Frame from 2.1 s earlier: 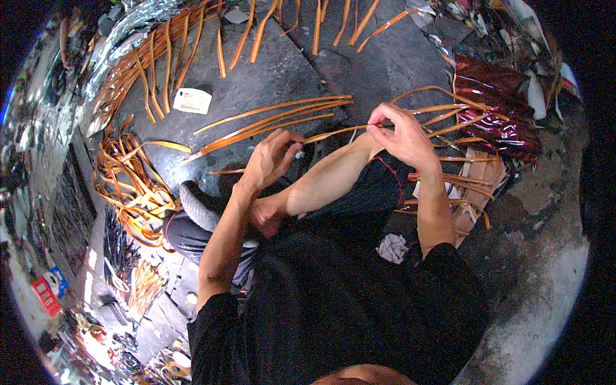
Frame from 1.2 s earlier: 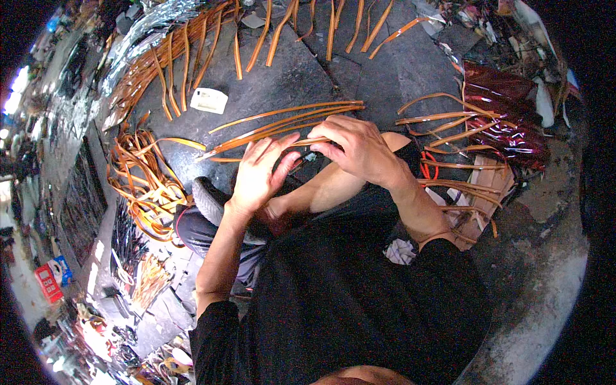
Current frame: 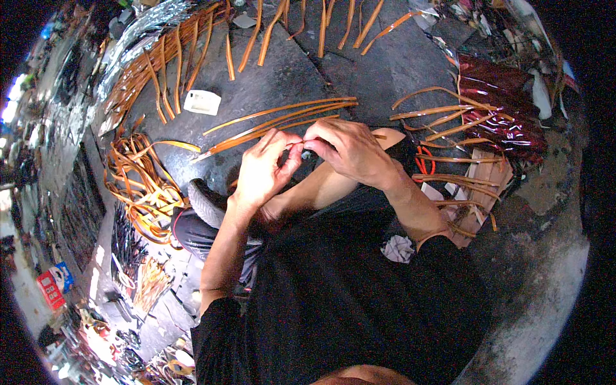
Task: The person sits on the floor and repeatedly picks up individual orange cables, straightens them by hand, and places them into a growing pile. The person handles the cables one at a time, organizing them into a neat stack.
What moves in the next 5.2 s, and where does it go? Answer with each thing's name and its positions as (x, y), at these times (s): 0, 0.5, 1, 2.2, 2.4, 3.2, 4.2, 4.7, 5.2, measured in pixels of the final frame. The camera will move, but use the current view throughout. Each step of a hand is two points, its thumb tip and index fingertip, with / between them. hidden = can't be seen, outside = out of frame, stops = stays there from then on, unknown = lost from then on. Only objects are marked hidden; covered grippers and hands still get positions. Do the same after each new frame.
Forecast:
orange cable strip: (302, 142) (287, 145) (288, 116) (370, 95) (370, 95) hidden hidden hidden hidden
orange cable strip: (389, 29) (389, 29) (389, 29) (408, 40) (393, 57) (272, 107) (177, 151) (172, 154) (168, 162)
left hand: (299, 148)/(296, 142) (282, 155)/(280, 150) (180, 168)/(180, 163) (327, 123)/(329, 112) (356, 95)/(354, 87) (244, 107)/(247, 98) (117, 154)/(125, 138) (98, 159)/(103, 148) (86, 170)/(92, 164)
right hand: (312, 149)/(314, 136) (303, 150)/(305, 140) (357, 112)/(363, 105) (403, 56)/(402, 53) (380, 68)/(376, 64) (269, 120)/(269, 103) (186, 159)/(183, 147) (200, 163)/(195, 155) (222, 171)/(218, 163)

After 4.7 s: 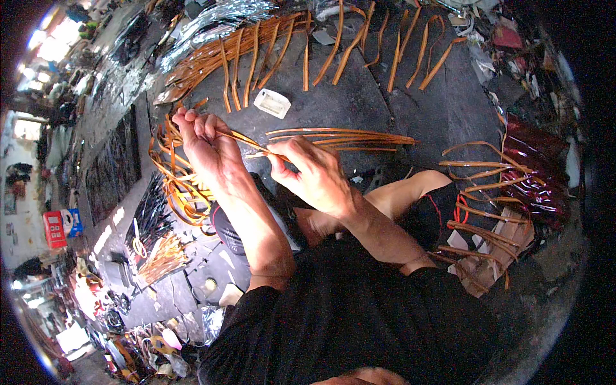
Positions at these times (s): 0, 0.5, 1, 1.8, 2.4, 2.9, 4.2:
orange cable strip: (248, 142) (238, 149) (235, 160) (249, 169) (287, 145) (341, 146) hidden
orange cable strip: (439, 64) (439, 64) (439, 64) (439, 64) (439, 64) (439, 64) (455, 98)
left hand: (168, 123)/(177, 115) (145, 130)/(153, 127) (135, 135)/(140, 140) (137, 141)/(140, 144) (166, 130)/(171, 125) (230, 127)/(229, 123) (411, 97)/(397, 102)
right hand: (277, 160)/(277, 150) (295, 172)/(296, 165) (310, 184)/(311, 178) (338, 195)/(338, 189) (383, 168)/(382, 163) (427, 100)/(430, 96) (424, 118)/(423, 112)

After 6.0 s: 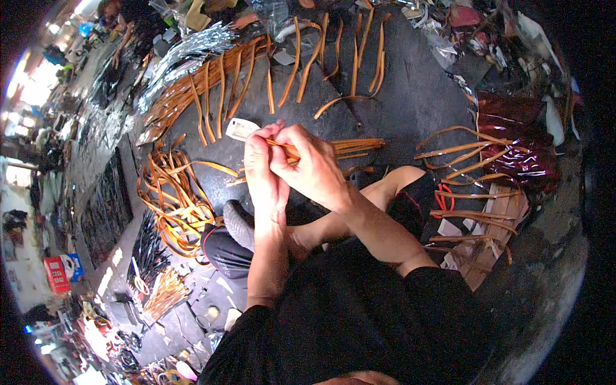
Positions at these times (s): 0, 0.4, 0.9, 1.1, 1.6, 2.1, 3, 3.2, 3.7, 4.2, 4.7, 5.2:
orange cable strip: (283, 147) (261, 154) (234, 163) (232, 168) (241, 180) (258, 172) hidden hidden hidden hidden hidden hidden
orange cable strip: (342, 98) (342, 98) (342, 98) (342, 98) (342, 98) (342, 98) (323, 111) (387, 77) (328, 138) (301, 146) (274, 154) (230, 166)
left hand: (255, 145)/(269, 137) (203, 147)/(213, 134) (153, 154)/(159, 148) (145, 156)/(149, 153) (137, 161)/(139, 163) (145, 160)/(149, 158) (281, 156)/(281, 144) (281, 148)/(282, 138) (318, 132)/(321, 131) (287, 139)/(290, 137) (244, 144)/(254, 137) (160, 167)/(168, 154)
right hand: (277, 154)/(283, 143) (265, 164)/(264, 155) (276, 179)/(274, 170) (291, 183)/(291, 178) (318, 197)/(319, 191) (347, 184)/(348, 177) (329, 104)/(330, 103) (391, 57)/(390, 56) (340, 135)/(336, 128) (308, 149)/(310, 141) (267, 156)/(272, 147) (275, 180)/(274, 171)

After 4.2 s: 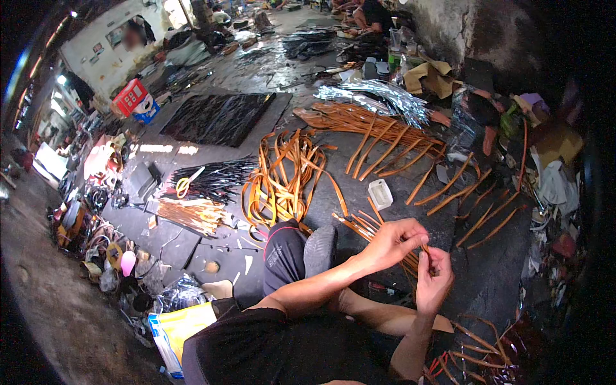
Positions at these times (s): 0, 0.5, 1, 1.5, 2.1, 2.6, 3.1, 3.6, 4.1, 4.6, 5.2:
orange cable strip: (425, 249) (409, 238) (380, 216) (341, 216) (330, 223) (368, 232) (391, 262) hidden hidden hidden hidden
orange cable strip: (495, 230) (495, 230) (495, 230) (495, 230) (495, 230) (495, 230) (495, 230) (495, 231) (505, 229) (424, 268) (396, 245)
left hand: (424, 238)/(424, 238) (402, 214)/(409, 216) (343, 163)/(354, 163) (269, 150)/(279, 146) (245, 155)/(254, 151) (278, 157)/(281, 152) (327, 193)/(327, 187) (361, 211)/(365, 206) (359, 217)/(363, 212) (425, 248)/(423, 244) (395, 219)/(399, 218)
right hand: (423, 254)/(428, 251) (403, 234)/(410, 232) (390, 252)/(397, 246) (389, 270)/(393, 266) (395, 286)/(400, 280) (437, 281)/(437, 275) (468, 253)/(472, 242) (482, 253)/(482, 242) (487, 241)/(489, 238) (434, 253)/(436, 244) (399, 227)/(402, 223)

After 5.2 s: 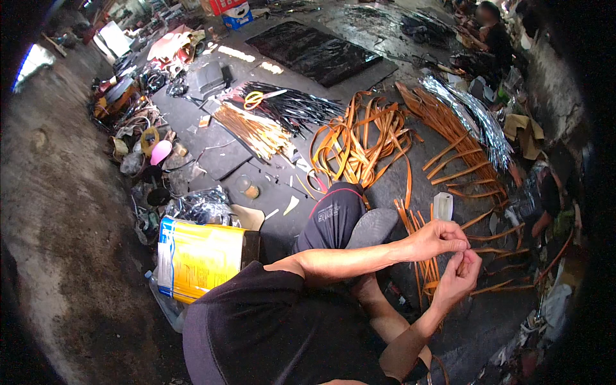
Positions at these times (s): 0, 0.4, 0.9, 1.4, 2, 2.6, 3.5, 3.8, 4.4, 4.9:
orange cable strip: (450, 268) (456, 241) (440, 220) (430, 229) (441, 248) (449, 287) hidden hidden hidden hidden
orange cable strip: (515, 290) (515, 290) (515, 290) (515, 290) (515, 290) (515, 290) (525, 294) (523, 294) (512, 310) (488, 303)
left hand: (465, 245)/(466, 246) (456, 205)/(458, 209) (411, 134)/(416, 136) (387, 104)/(394, 109) (402, 115)/(407, 117) (432, 262)/(436, 256) (421, 248)/(424, 242) (423, 247)/(425, 241) (437, 268)/(442, 264) (471, 287)/(473, 285)
right hand: (460, 253)/(463, 251) (451, 251)/(459, 247) (439, 271)/(448, 271) (436, 297)/(445, 295) (452, 328)/(455, 327) (471, 303)/(473, 303) (495, 295)/(498, 291) (491, 297)/(493, 293) (476, 320)/(478, 319) (470, 300)/(480, 294)

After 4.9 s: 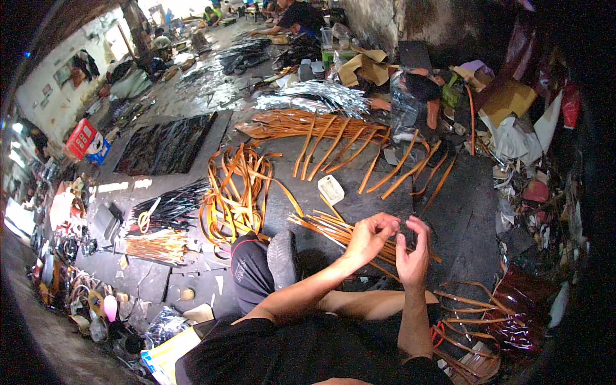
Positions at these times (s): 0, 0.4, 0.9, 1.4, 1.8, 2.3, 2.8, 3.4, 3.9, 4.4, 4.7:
orange cable strip: (398, 234) (374, 237) (354, 240) (383, 223) (390, 220) (375, 214) (307, 213) (271, 219) (251, 226) (236, 268) (253, 264)
left hand: (395, 225)/(397, 222) (327, 211)/(332, 210) (329, 231)/(332, 234) (373, 218)/(375, 218) (381, 217)/(385, 216) (352, 201)/(362, 203) (295, 180)/(304, 178) (226, 171)/(234, 165) (203, 178)/(209, 174) (322, 252)/(325, 245) (335, 256)/(336, 251)
right hand: (403, 236)/(407, 224) (408, 225)/(404, 228) (357, 250)/(355, 243) (398, 238)/(400, 229) (386, 228)/(393, 221) (364, 218)/(372, 215) (363, 233)/(366, 227) (376, 254)/(380, 249) (353, 247)/(355, 242) (328, 250)/(332, 247) (344, 254)/(348, 249)

